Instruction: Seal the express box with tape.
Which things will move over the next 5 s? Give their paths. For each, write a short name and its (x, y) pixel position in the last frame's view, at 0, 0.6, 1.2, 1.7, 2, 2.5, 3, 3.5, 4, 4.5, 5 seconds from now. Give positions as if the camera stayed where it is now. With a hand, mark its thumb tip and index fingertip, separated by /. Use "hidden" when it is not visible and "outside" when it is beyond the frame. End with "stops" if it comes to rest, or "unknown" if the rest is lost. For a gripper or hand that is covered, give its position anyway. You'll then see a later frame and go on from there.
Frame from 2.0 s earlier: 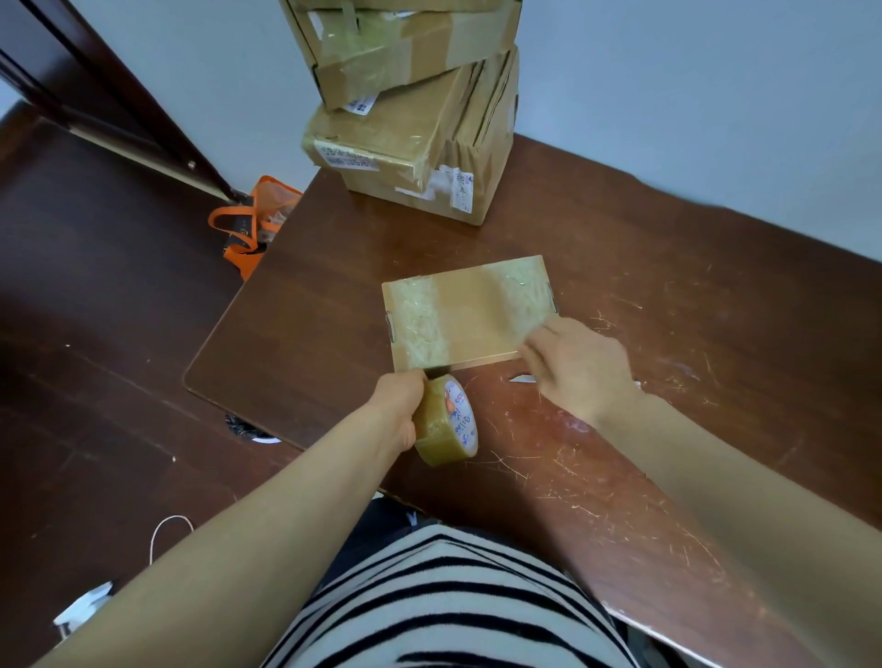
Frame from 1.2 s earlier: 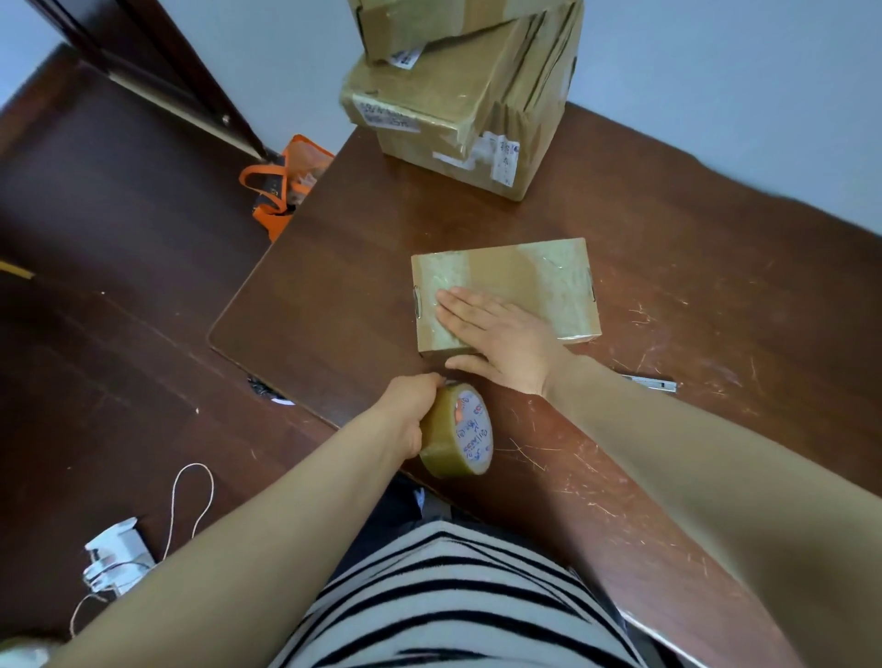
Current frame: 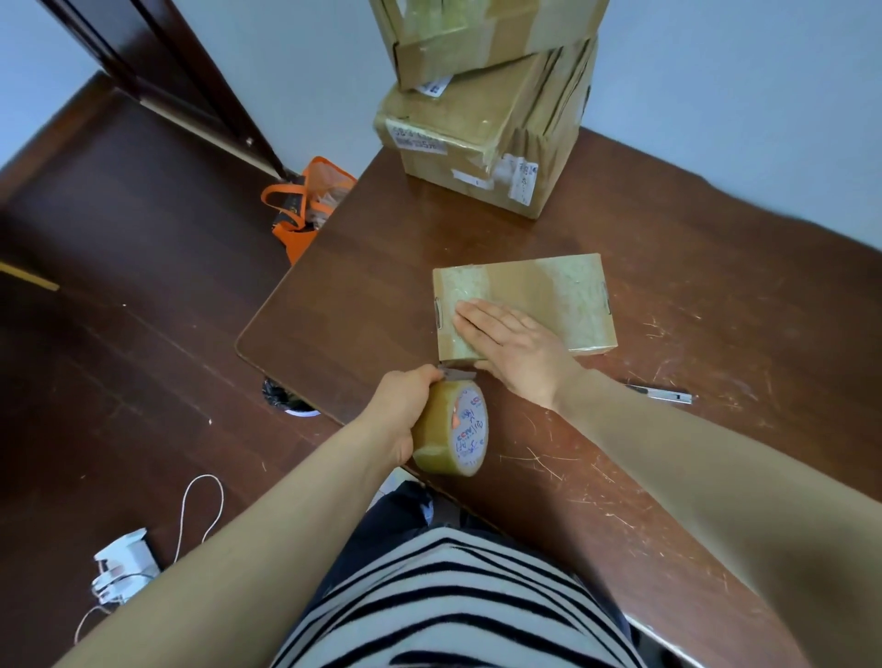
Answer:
roll of packing tape: (451, 427) (441, 391) (487, 373) (500, 390) (501, 389) (507, 381) (511, 377) (522, 367) (500, 399) (557, 435) (535, 440)
left hand: (443, 373)/(449, 385) (437, 333)/(446, 334) (513, 333)/(510, 288) (525, 307)/(526, 332) (517, 307)/(526, 326) (525, 307)/(529, 323) (531, 337)/(524, 329) (538, 340)/(537, 306) (519, 339)/(525, 361) (474, 337)/(486, 302) (505, 337)/(491, 269)
right hand: (479, 371)/(463, 318) (495, 318)/(480, 320) (531, 316)/(526, 327) (552, 325)/(579, 279) (534, 336)/(539, 325) (538, 335)/(553, 290) (544, 329)/(550, 299) (550, 316)/(537, 317) (522, 358)/(537, 362) (523, 425)/(540, 389) (592, 340)/(629, 318)

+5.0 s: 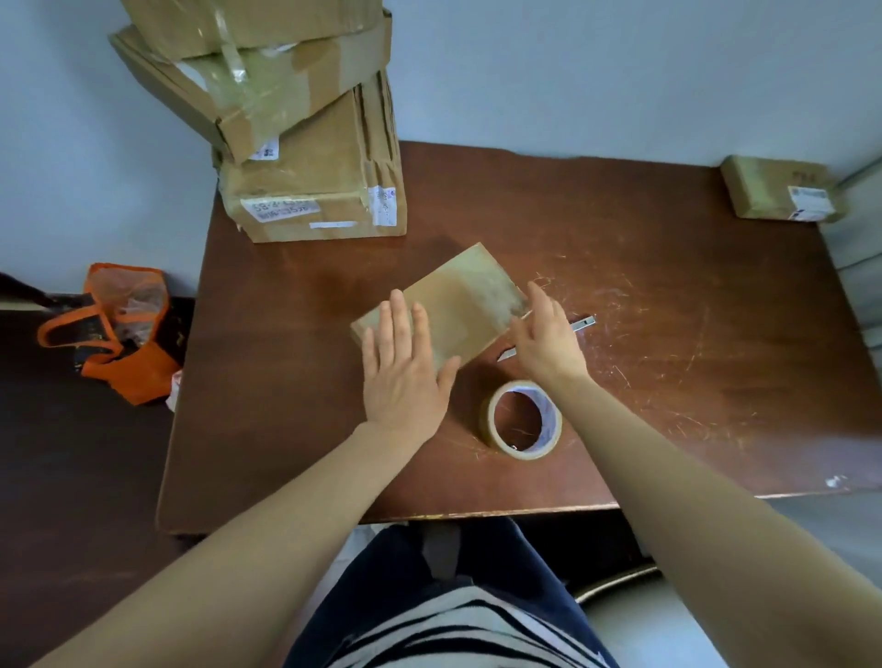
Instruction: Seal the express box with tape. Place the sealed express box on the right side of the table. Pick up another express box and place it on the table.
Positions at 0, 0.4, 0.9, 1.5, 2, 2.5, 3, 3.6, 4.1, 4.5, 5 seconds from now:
flat cardboard box with white and green label: (442, 309) (438, 310) (504, 290) (715, 249) (785, 244) (814, 185) (773, 184) (778, 173) stops
cardboard box with red tape strip: (255, 16) (255, 16) (255, 16) (255, 16) (255, 16) (255, 16) (255, 16) (255, 16) (255, 16) (255, 16) outside
left hand: (453, 348)/(406, 296) (462, 336)/(405, 294) (456, 327)/(450, 317) (644, 184)/(611, 221) (748, 241)/(704, 212) (835, 198)/(790, 156) (796, 202)/(774, 147) (722, 191)/(673, 153) (531, 141)/(499, 80) (319, 95)/(263, 5) (193, 23)/outside
right hand: (517, 312)/(530, 280) (491, 305)/(512, 283) (563, 283)/(551, 259) (823, 227)/(778, 231) outside outside (868, 186)/(859, 178) (770, 174)/(763, 150) (546, 126)/(528, 107) (470, 17)/(445, 4) outside

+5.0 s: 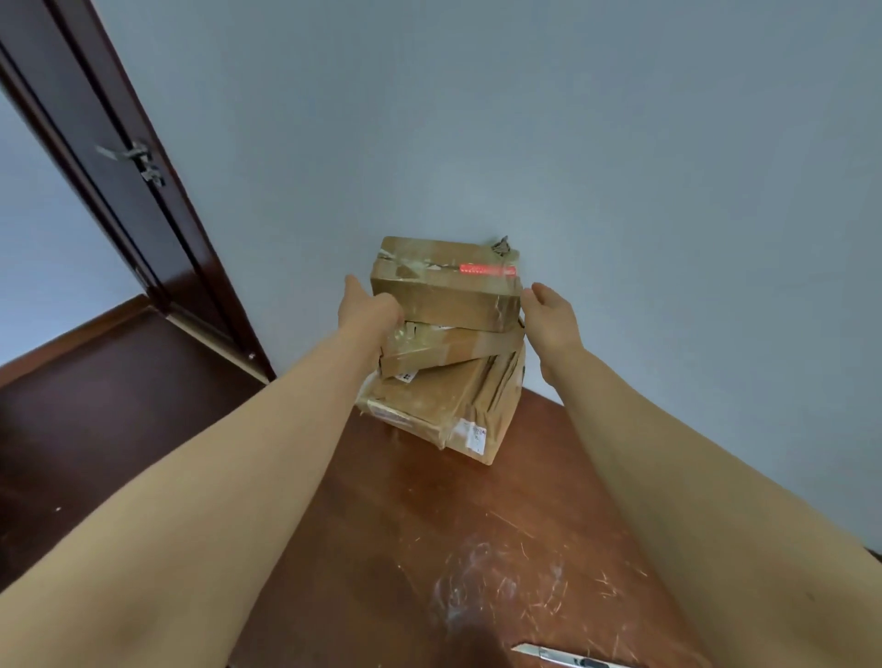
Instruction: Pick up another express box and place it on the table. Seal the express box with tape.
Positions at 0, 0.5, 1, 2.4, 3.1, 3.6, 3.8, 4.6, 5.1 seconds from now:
cardboard box with red tape strip: (446, 282) (528, 289) (611, 506) outside outside outside outside outside outside
left hand: (392, 317)/(346, 278) (445, 328)/(450, 286) (523, 502)/(513, 482) outside outside outside outside outside outside
right hand: (523, 291)/(524, 300) (602, 311)/(599, 320) (703, 580)/(708, 579) outside outside outside outside outside outside

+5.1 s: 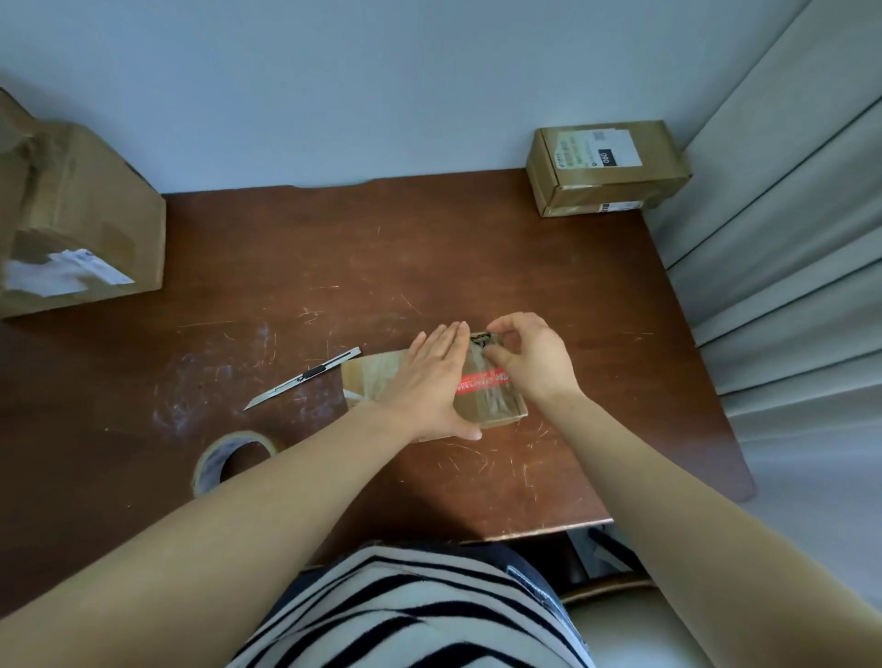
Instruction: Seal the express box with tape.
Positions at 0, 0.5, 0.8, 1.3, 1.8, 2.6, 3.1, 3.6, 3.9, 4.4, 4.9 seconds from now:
roll of packing tape: (236, 467) (236, 467) (236, 467) (236, 467) (236, 467) (236, 467) (236, 467) (236, 467) (236, 467) (236, 467) (225, 451)
left hand: (487, 430)/(466, 315) (487, 433)/(472, 319) (486, 431)/(480, 323) (489, 419)/(486, 326) (501, 415)/(489, 328) (487, 412)/(500, 329) (493, 408)/(493, 336) (482, 407)/(495, 339) (489, 423)/(496, 339) (171, 405)/(173, 364) (109, 467)/(135, 435)
right hand: (491, 346)/(489, 327) (495, 345)/(492, 344) (522, 348)/(496, 332) (507, 363)/(488, 339) (519, 363)/(507, 313) (528, 371)/(504, 322) (522, 368)/(503, 323) (524, 368)/(500, 321) (519, 365)/(494, 340) (332, 424)/(297, 420) (243, 486)/(238, 484)

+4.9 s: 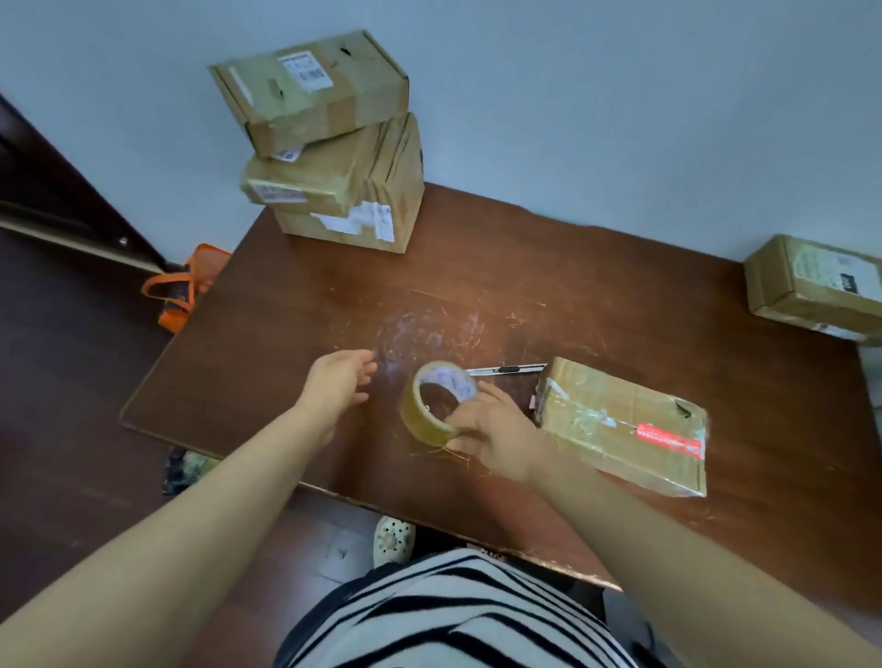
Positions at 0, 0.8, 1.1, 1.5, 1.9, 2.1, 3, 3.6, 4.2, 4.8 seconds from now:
roll of packing tape: (440, 404) (445, 369) (434, 369) (443, 369) (426, 379) (428, 370) (446, 401) (457, 421) stops
silver utility knife: (506, 369) (506, 369) (506, 369) (506, 369) (506, 369) (506, 369) (506, 369) (506, 369) (490, 345) (396, 445)
strip of clear tape: hidden hidden hidden (378, 328) (371, 319) (368, 323) (382, 402) (366, 402) (375, 404) (364, 402)
left hand: (356, 377)/(371, 360) (427, 327)/(432, 330) (395, 318)/(395, 332) (347, 300)/(347, 311) (363, 286)/(356, 286) (344, 289)/(336, 288) (331, 379)/(331, 381) (322, 385)/(323, 384) (323, 378)/(324, 378) (328, 378)/(328, 379)
right hand: (448, 439)/(443, 435) (452, 405)/(445, 398) (424, 359)/(426, 368) (435, 352)/(434, 364) (422, 402)/(430, 407) (426, 378)/(422, 367) (428, 424)/(443, 420) (393, 465)/(395, 440) (489, 355)/(498, 353) (392, 436)/(381, 446)

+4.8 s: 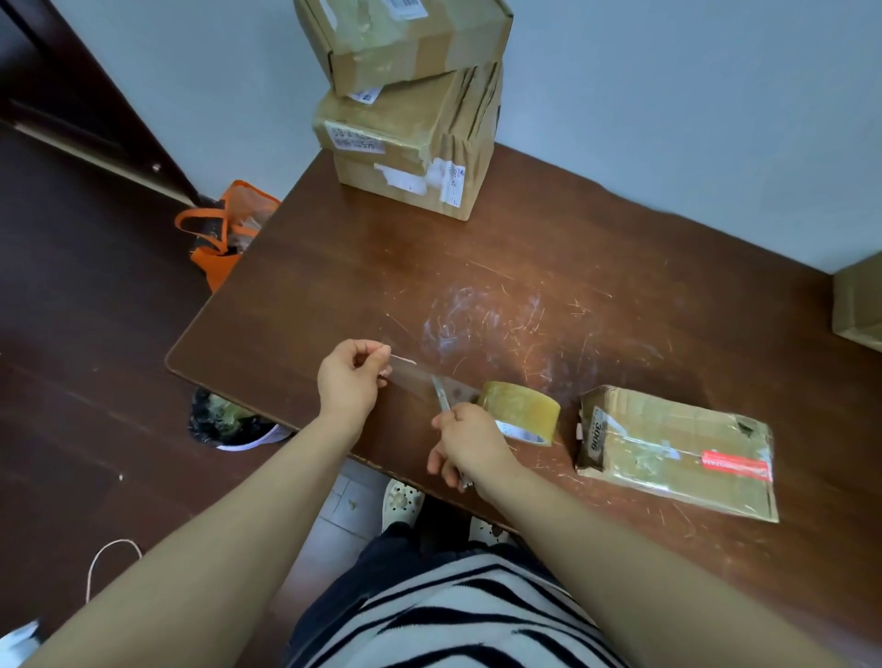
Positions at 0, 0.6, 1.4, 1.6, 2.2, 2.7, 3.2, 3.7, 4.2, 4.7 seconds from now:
silver utility knife: (451, 430) (446, 421) (386, 390) (382, 371) stops
strip of clear tape: (418, 379) (410, 375) (367, 311) (404, 325) (655, 388) (813, 437) (770, 428) (759, 435) (732, 440) (757, 456)
left hand: (382, 348)/(383, 351) (380, 347)/(383, 350) (358, 297)/(359, 301) (401, 296)/(399, 299) (644, 351)/(642, 350) (808, 402)/(810, 404) (763, 400)/(763, 400) (755, 409)/(760, 408) (713, 402)/(718, 403) (751, 535)/(758, 407)
right hand: (447, 420)/(435, 428) (443, 423)/(437, 441) (408, 398)/(403, 369) (430, 368)/(415, 312) (668, 419)/(663, 427) (825, 464)/(817, 469) (780, 455)/(781, 462) (771, 460)/(774, 464) stops

